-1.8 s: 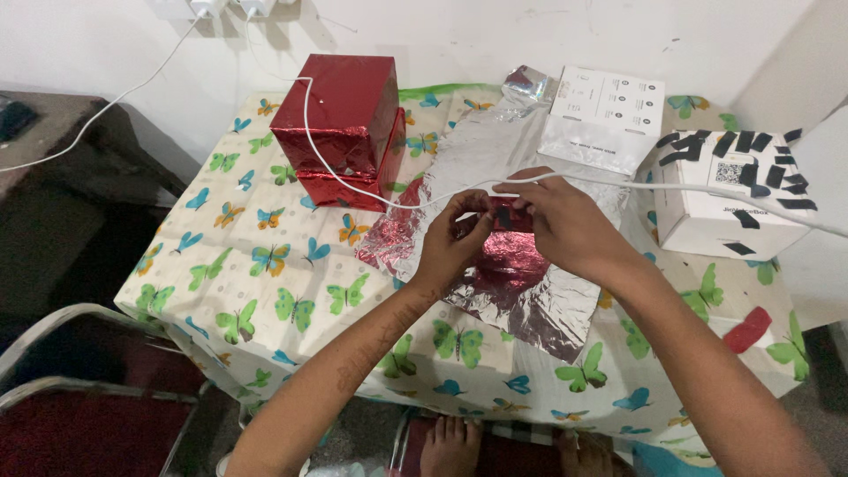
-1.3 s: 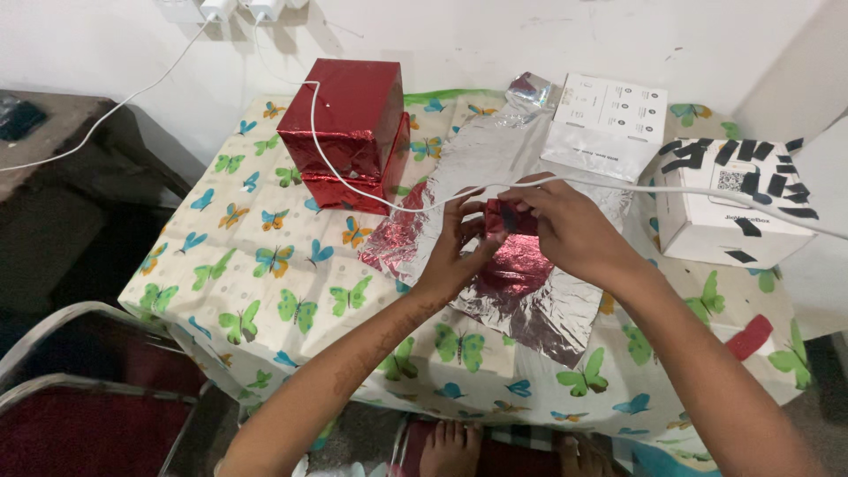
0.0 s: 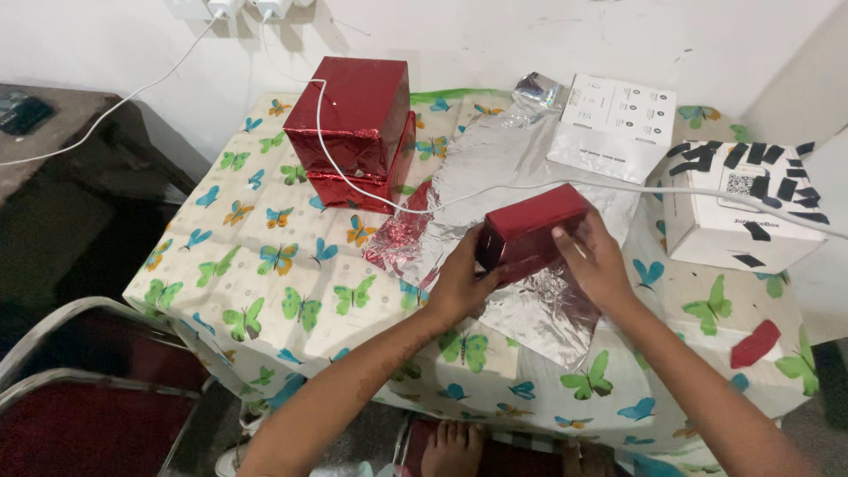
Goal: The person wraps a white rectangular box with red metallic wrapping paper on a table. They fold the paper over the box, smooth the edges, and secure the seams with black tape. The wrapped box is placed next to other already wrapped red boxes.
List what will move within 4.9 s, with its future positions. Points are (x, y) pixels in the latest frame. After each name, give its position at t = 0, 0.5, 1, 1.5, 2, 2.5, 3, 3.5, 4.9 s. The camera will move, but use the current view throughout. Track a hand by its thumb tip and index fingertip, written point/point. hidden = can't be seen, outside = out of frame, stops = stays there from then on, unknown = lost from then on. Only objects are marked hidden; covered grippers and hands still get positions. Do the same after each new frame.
small red wrapped box: (534, 232) (531, 234) (503, 221) (506, 221) (407, 70) (326, 88) (339, 88) (339, 88) (332, 85)
left hand: (504, 271)/(482, 223) (498, 275)/(482, 226) (491, 236)/(460, 187) (491, 260)/(469, 193) (446, 123)/(371, 68) (369, 111)/(284, 76) (380, 133)/(326, 83) (293, 113)/(218, 89) (363, 129)/(300, 88)
right hand: (557, 231)/(565, 200) (548, 243)/(558, 217) (550, 255)/(573, 202) (545, 257)/(568, 203) (542, 258)/(563, 205) (542, 262)/(559, 206) (540, 261)/(557, 209) stops

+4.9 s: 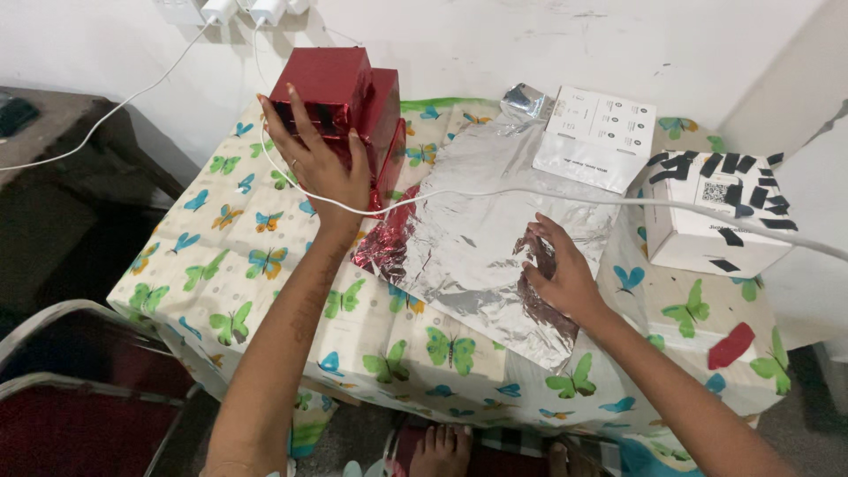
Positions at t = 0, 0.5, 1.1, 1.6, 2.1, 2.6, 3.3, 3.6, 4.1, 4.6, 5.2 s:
red and silver wrapping paper sheet: (486, 229) (486, 229) (486, 229) (486, 229) (486, 229) (490, 233) (505, 263) (504, 271) (507, 276) (502, 269) (514, 266)
white box with printed icons: (595, 138) (595, 138) (595, 138) (595, 138) (595, 138) (595, 138) (578, 145) (559, 154) (561, 155) (559, 151) (533, 190)
left hand: (352, 134)/(289, 93) (375, 131)/(301, 88) (384, 178)/(352, 136) (380, 169)/(361, 135) (467, 272)/(473, 220) (495, 302)/(488, 246) (552, 367)/(513, 283) (542, 310)/(512, 249) (498, 288)/(484, 234) (503, 291)/(487, 238) (509, 280)/(460, 218)
right hand: (528, 266)/(540, 216) (527, 267)/(541, 216) (527, 267)/(540, 216) (527, 268)/(539, 216) (524, 265)/(539, 219) (533, 245)/(551, 205) (582, 207)/(609, 155) (571, 209)/(592, 157) (522, 185)/(587, 143) (537, 177)/(585, 145) (498, 219)/(537, 179)

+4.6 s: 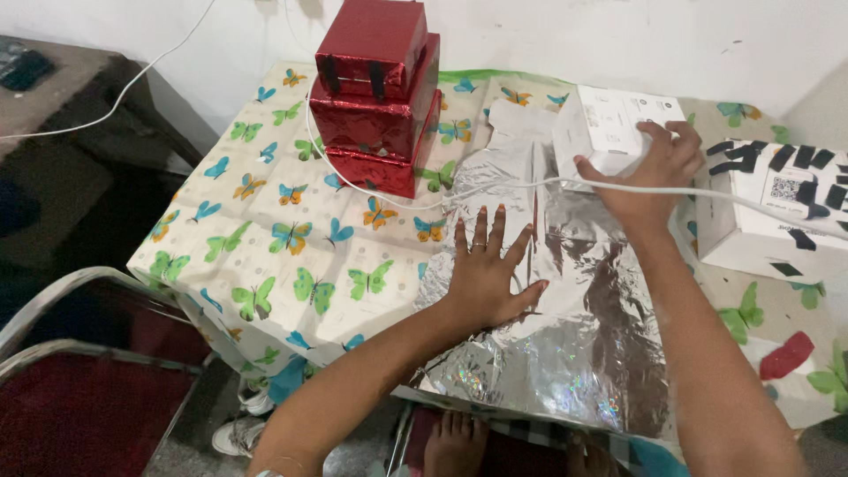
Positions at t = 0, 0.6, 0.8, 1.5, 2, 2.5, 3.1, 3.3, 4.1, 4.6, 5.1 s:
red and silver wrapping paper sheet: (546, 265) (561, 262) (564, 261) (576, 274) stops
white box with printed icons: (619, 136) (595, 180) (581, 187) (600, 200) (598, 197) (578, 192) (584, 190) (587, 191) (594, 193) stops
left hand: (542, 287)/(527, 228) (549, 276)/(498, 205) (546, 274)/(495, 209) (542, 266)/(511, 207) (531, 247)/(516, 196) (509, 242)/(499, 190) (511, 240)/(505, 191) (512, 239)/(509, 191) (523, 252)/(528, 184) (528, 261)/(537, 186) (525, 262)/(547, 196)
right hand: (586, 164)/(646, 130) (545, 208)/(594, 167) (562, 233)/(584, 183) (604, 266)/(668, 200) (620, 252)/(650, 215) (611, 257)/(637, 206) (611, 255)/(645, 210) (613, 256)/(645, 212) (617, 260)/(665, 200) (612, 262)/(643, 209) (614, 260)/(630, 214)

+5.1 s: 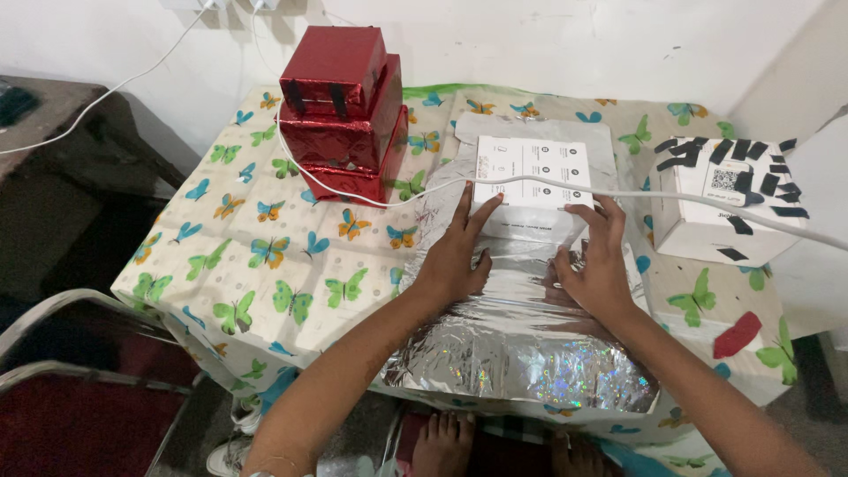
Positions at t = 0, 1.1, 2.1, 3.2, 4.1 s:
white box with printed icons: (533, 187) (535, 188) (531, 189) (540, 209) (524, 205)
left hand: (484, 257)/(497, 195) (487, 259)/(497, 195) (483, 258)/(497, 196) (542, 228)/(532, 145) (521, 229)/(516, 170)
right hand: (563, 249)/(572, 206) (652, 148)/(612, 162) (584, 146)/(595, 130) (629, 189)/(625, 184) (519, 209)/(535, 165)

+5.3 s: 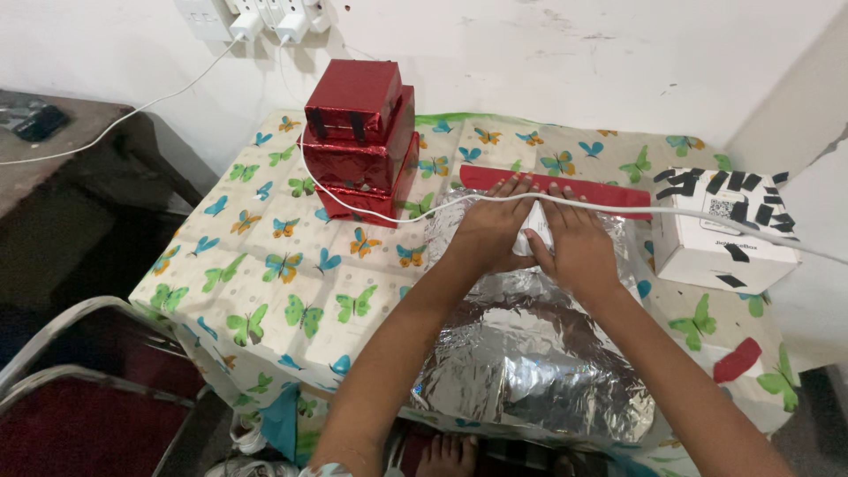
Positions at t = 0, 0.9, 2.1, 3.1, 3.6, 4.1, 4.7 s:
piece of black tape: hidden hidden hidden (745, 223) (540, 177) (549, 194) hidden
right hand: (528, 232)/(545, 195) (528, 235)/(546, 197) (736, 280)/(744, 247) (748, 237)/(761, 223) (553, 184)/(548, 172) (549, 194)/(551, 186) (544, 206)/(541, 199)

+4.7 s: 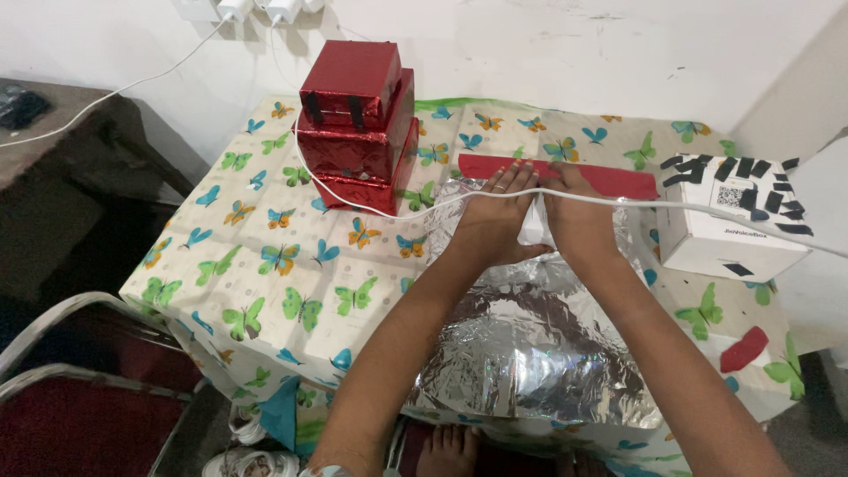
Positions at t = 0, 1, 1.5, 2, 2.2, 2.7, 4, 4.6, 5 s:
left hand: (550, 247)/(530, 175) (548, 252)/(534, 175) (549, 252)/(535, 178) (548, 252)/(533, 178) (549, 252)/(535, 178) (549, 252)/(536, 176) (549, 251)/(540, 189) (546, 250)/(538, 185) (550, 250)/(535, 179)
right hand: (549, 192)/(546, 185) (552, 185)/(553, 178) (555, 195)/(551, 188) (570, 201)/(554, 185) (572, 204)/(549, 186) (572, 205)/(546, 194) (568, 205)/(549, 189) stops

